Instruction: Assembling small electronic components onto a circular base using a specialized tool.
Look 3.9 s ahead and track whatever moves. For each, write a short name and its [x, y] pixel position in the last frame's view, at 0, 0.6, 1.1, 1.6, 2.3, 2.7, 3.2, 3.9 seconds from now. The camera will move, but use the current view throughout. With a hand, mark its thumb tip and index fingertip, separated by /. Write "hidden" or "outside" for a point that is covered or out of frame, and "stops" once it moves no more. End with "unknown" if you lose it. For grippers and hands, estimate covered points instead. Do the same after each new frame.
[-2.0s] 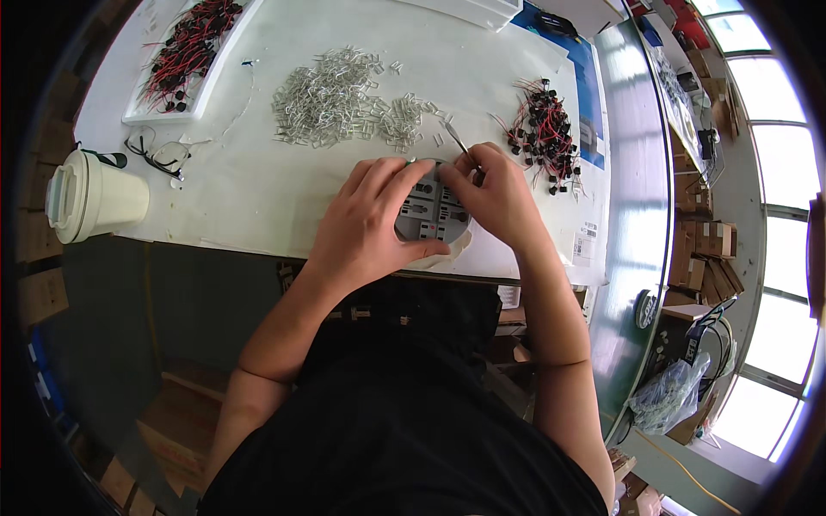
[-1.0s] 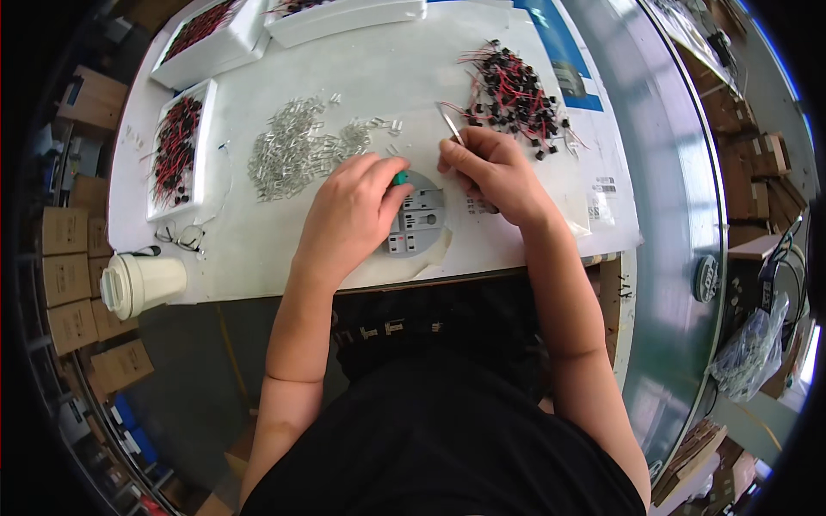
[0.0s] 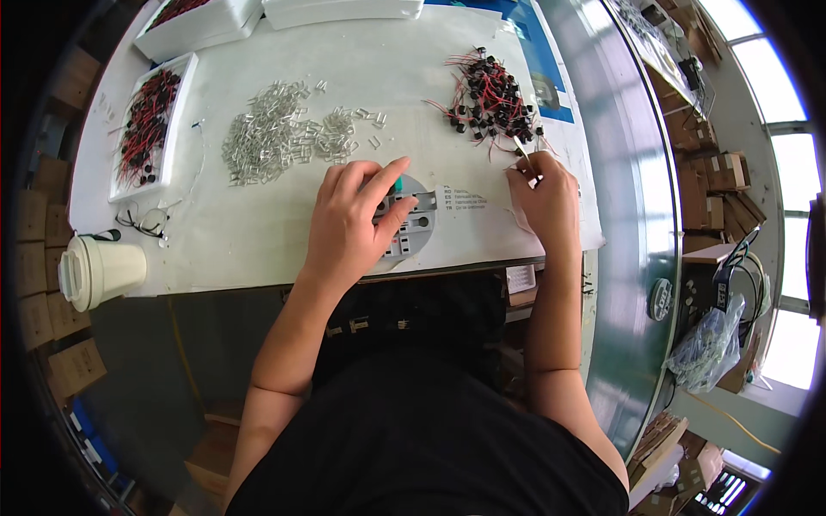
slim metal hand tool: [525, 157] [471, 204] [436, 202] [428, 210] [488, 188] [463, 202] [558, 177] [421, 207]
round gray plastic base: [400, 218] [390, 212] [390, 212] [397, 212] [397, 214] [399, 219] [427, 196] [383, 217]
black buzzer with red wires: [521, 165] [427, 210] [422, 221] [417, 220] [409, 218] hidden hidden hidden
left hand: [411, 202]/[404, 162] [404, 213]/[400, 192] [408, 226]/[406, 218] [380, 221]/[372, 214] [403, 217]/[389, 208] [410, 233]/[405, 164] [422, 223]/[443, 141] [399, 265]/[356, 177]
right hand: [514, 175]/[520, 167] [434, 221]/[434, 196] [423, 226]/[423, 206] [426, 225]/[428, 209] [460, 166]/[432, 206] [455, 190]/[422, 214] [576, 169]/[526, 193] [426, 206]/[453, 219]

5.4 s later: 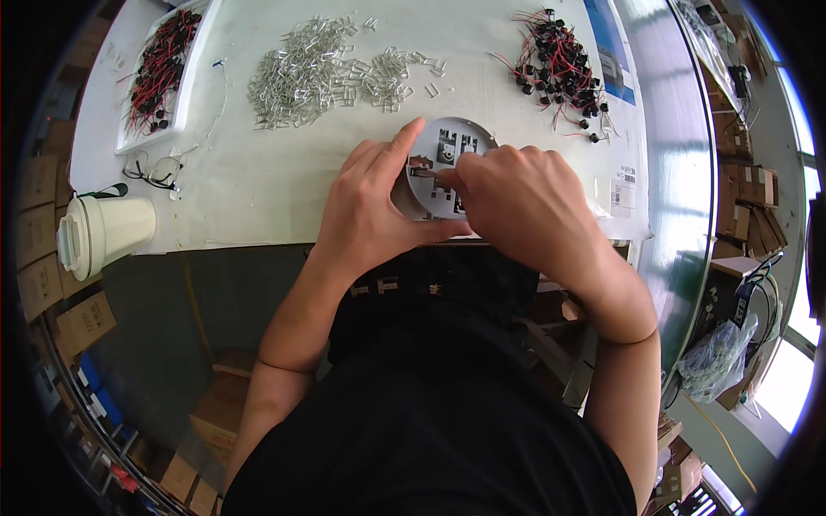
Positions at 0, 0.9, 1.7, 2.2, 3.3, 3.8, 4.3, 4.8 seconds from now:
slim metal hand tool: [436, 174] [442, 173] [695, 162] hidden [519, 177] [431, 61] [486, 78] [472, 83]
round gray plastic base: [445, 169] [447, 169] [670, 132] [703, 258] stops
round gray plastic base: hidden hidden [642, 3] [642, 3] [466, 160] [439, 175] stops
small green plastic piece: hidden hidden [411, 147] [385, 164] [387, 120] [405, 127] stops
left hand: [461, 228]/[422, 120] [455, 229]/[417, 118] [407, 154]/[416, 137] [405, 196]/[401, 170] [426, 197]/[411, 126] [438, 217]/[427, 132] stops
right hand: [455, 180]/[486, 195] [467, 180]/[487, 185] [689, 149]/[690, 143] [704, 173]/[707, 176] [525, 167]/[519, 156] [434, 93]/[447, 88] [471, 113]/[476, 102] [464, 131]/[473, 107]

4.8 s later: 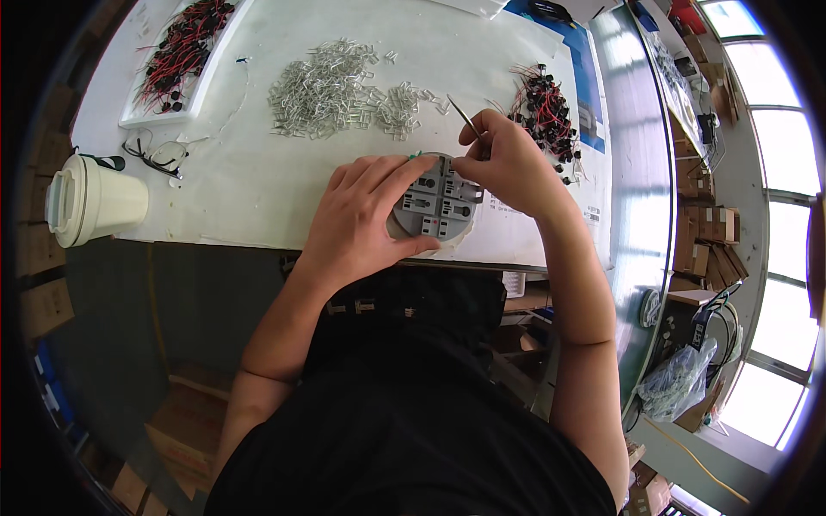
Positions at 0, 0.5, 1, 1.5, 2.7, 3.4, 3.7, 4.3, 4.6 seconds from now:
slim metal hand tool: [469, 124] [462, 123] [470, 129] [483, 133] [573, 179] [525, 213] [540, 228] [523, 242] [556, 230]
round gray plastic base: [435, 199] [435, 197] [436, 198] [441, 198] [455, 205] [468, 197] stops
black buzzer with red wires: [567, 181] [567, 181] [567, 181] [567, 181] [557, 179] [486, 219] [485, 227] [472, 239] [490, 234]
small green plastic piece: [414, 156] [415, 156] [415, 156] [411, 155] [439, 171] [447, 169] stops
left hand: [426, 240]/[432, 158] [430, 242]/[431, 160] [430, 243]/[431, 161] [424, 224]/[428, 157] [447, 182]/[452, 154] [473, 220]/[484, 188] [466, 233]/[465, 218] [463, 237]/[458, 230] [452, 230]/[445, 230]
right hand: [458, 166]/[466, 145] [458, 163]/[464, 141] [456, 158]/[467, 154] [462, 151]/[469, 164] [561, 180]/[566, 169] [480, 229]/[487, 207] [476, 237]/[486, 219] [469, 248]/[474, 233] [475, 244]/[488, 229]

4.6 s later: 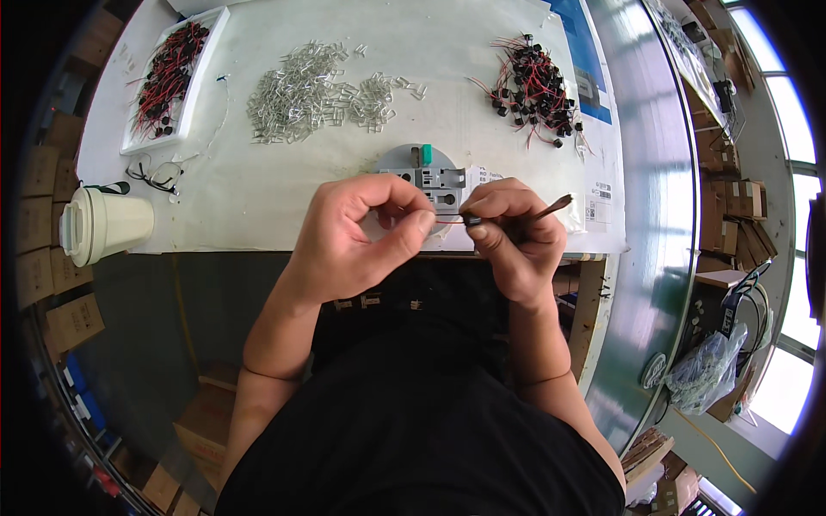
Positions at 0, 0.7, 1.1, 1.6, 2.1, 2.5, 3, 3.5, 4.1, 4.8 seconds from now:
slim metal hand tool: [545, 212] [522, 206] [507, 210] [458, 185] [450, 181] [523, 177] [649, 198] [448, 192] [431, 191] [424, 192]
black buzzer with red wires: [471, 221] [451, 215] [453, 215] [449, 199] [443, 200] [433, 198] hidden hidden hidden hidden
small green plastic piece: [426, 154] [426, 154] [426, 154] [426, 154] [426, 154] [426, 154] [388, 161] hidden hidden hidden
left hand: [425, 220]/[420, 221] [431, 220]/[427, 211] [431, 217]/[425, 213] [411, 203]/[404, 196] [422, 203]/[417, 190] [427, 211]/[421, 181] [456, 231]/[454, 145] [419, 239]/[406, 145] stops
right hand: [456, 233]/[467, 216] [449, 231]/[460, 209] [451, 220]/[457, 199] [461, 207]/[462, 193] [464, 188]/[469, 189] [491, 147]/[467, 195] [681, 194]/[595, 213] [461, 195]/[483, 205] [448, 197]/[475, 207] [443, 199]/[469, 207]

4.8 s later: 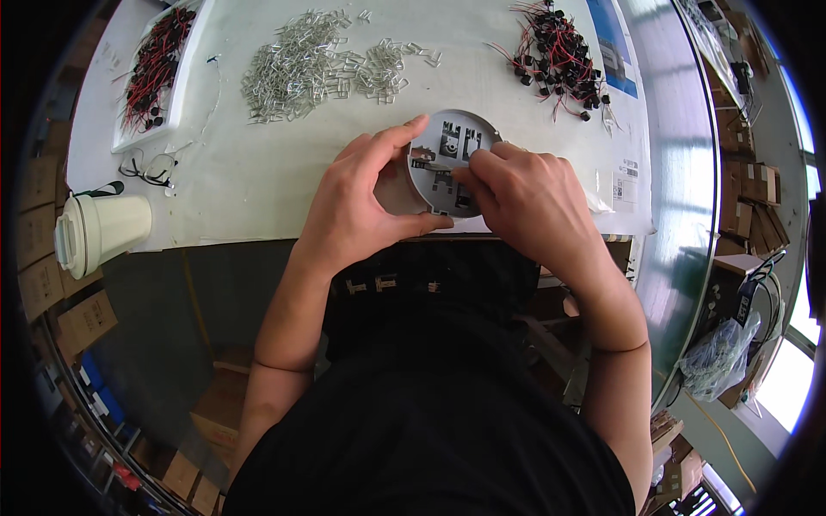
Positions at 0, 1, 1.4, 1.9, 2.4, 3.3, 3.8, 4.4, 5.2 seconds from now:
slim metal hand tool: [444, 166] [435, 160] [435, 164] [453, 159] [603, 142] [641, 12] outside [509, 114] [471, 26]
round gray plastic base: [453, 163] [449, 162] [450, 162] [450, 159] [567, 133] [694, 246] stops
round gray plastic base: hidden hidden hidden hidden hidden outside outside [454, 152] [432, 156]
small green plastic piece: hidden hidden hidden hidden hidden [351, 176] [352, 192] [417, 112] [405, 110]
left hand: [442, 219]/[427, 120] [447, 218]/[422, 116] [447, 221]/[423, 119] [433, 207]/[419, 117] [404, 162]/[420, 143] [367, 196]/[368, 172] [368, 210]/[372, 183] [439, 203]/[443, 113] [441, 204]/[429, 111]
right hand: [465, 174]/[493, 183] [470, 165]/[489, 171] [466, 170]/[485, 174] [477, 180]/[486, 167] [604, 143]/[611, 115] [638, 16]/[637, 12] [630, 6]/[631, 7] [520, 143]/[510, 131] [463, 60]/[466, 51]

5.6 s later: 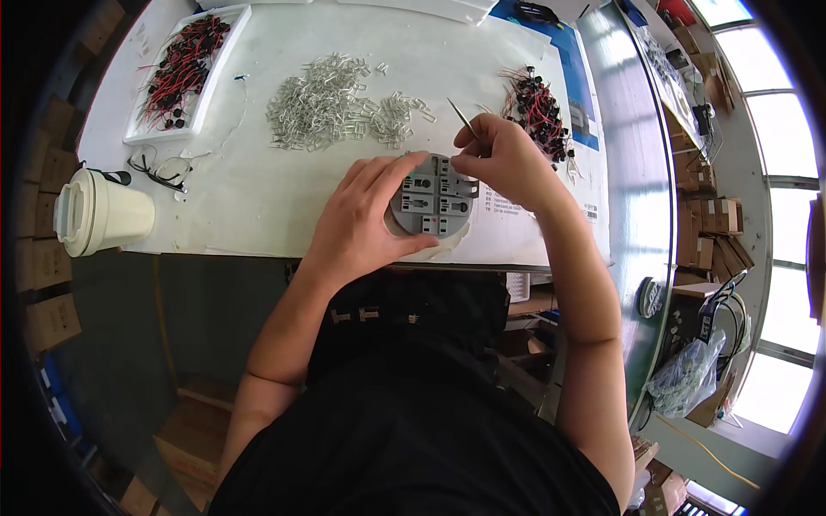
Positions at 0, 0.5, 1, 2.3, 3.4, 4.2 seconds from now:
slim metal hand tool: [465, 121] [462, 119] [458, 132] [563, 161] [538, 237] [474, 217]
round gray plastic base: [432, 197] [432, 198] [433, 198] [435, 217] [447, 200] [440, 204]
black buzzer with red wires: [552, 169] [552, 169] [552, 169] [550, 167] [488, 224] [462, 221]
small green plastic piece: [409, 164] [408, 172] [407, 180] [436, 189] [452, 171] [452, 171]
left hand: [426, 238]/[424, 157] [426, 239]/[423, 159] [424, 239]/[425, 158] [451, 201]/[441, 183] [472, 234]/[471, 223] [425, 213]/[423, 210]
right hand: [456, 163]/[463, 148] [448, 163]/[457, 144] [446, 161]/[458, 166] [547, 168]/[550, 160] [481, 236]/[487, 215] [474, 223]/[468, 208]

